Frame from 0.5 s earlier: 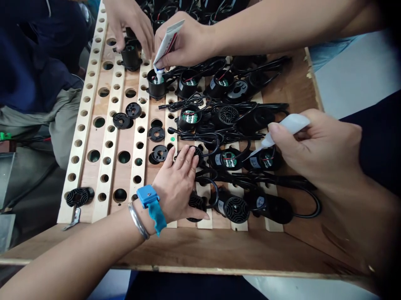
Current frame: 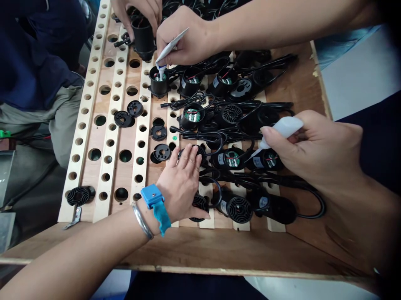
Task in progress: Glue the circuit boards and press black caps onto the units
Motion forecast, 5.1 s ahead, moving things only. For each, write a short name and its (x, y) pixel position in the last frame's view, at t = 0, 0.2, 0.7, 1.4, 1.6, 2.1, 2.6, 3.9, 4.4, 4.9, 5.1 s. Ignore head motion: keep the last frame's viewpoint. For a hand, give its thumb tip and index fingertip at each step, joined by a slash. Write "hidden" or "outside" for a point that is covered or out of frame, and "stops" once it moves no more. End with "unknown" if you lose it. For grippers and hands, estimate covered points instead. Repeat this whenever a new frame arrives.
white glue bottle with thin nozzle: (282, 130) (283, 130) (280, 133) (283, 134) (291, 133) (289, 146) (352, 155) (311, 160) (340, 155) (236, 174) (192, 171)
left hand: (210, 217)/(200, 157) (212, 215)/(200, 156) (210, 219)/(200, 156) (209, 219)/(200, 156) (209, 219)/(200, 156) (210, 218)/(200, 155) (211, 219)/(199, 155) (198, 210)/(192, 150) (212, 219)/(200, 151) (287, 199)/(236, 184) (219, 184)/(191, 180)
right hand: (263, 130)/(293, 141) (262, 131)/(298, 143) (259, 132)/(297, 145) (264, 132)/(302, 149) (271, 130)/(303, 147) (259, 143)/(299, 157) (374, 142)/(358, 168) (290, 159)/(303, 172) (343, 149)/(313, 160) (227, 184)/(231, 169) (187, 187)/(195, 169)

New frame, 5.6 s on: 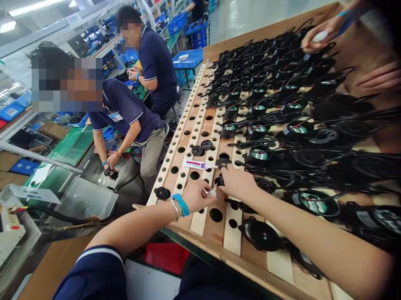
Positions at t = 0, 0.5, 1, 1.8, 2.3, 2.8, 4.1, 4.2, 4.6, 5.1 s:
white glue bottle with thin nozzle: (212, 193) (216, 198) stops
round black grille cap: hidden hidden hidden hidden (328, 252) (307, 220) (337, 208) (333, 204) (328, 203) (334, 204)
left hand: (216, 198)/(210, 192) (217, 203)/(220, 196) (235, 252)/(214, 254) unknown
right hand: (222, 184)/(223, 173) (265, 195)/(272, 183) unknown

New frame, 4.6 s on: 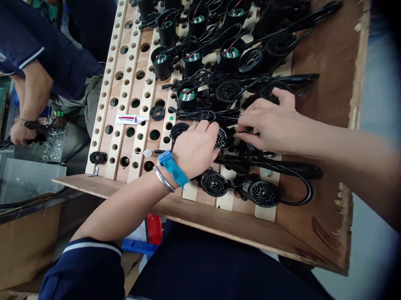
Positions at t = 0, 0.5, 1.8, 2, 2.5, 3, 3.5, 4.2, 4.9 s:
round black grille cap: (221, 137) (226, 138) (223, 138) (223, 138) (218, 138) (219, 139) (220, 139) (218, 138) (212, 138)
left hand: (214, 148)/(215, 130) (220, 147)/(218, 132) (226, 148)/(222, 130) (225, 149)/(221, 131) (223, 149)/(214, 134) (222, 150)/(213, 137) (222, 146)/(215, 136) (241, 193)/(218, 139) (255, 210)/(226, 151)
right hand: (235, 133)/(243, 135) (238, 134)/(244, 138) (239, 131)/(242, 138) (240, 131)/(241, 137) (237, 131)/(237, 135) (235, 131)/(236, 136) (234, 152)/(227, 151) (235, 154)/(223, 140) (235, 152)/(220, 142)

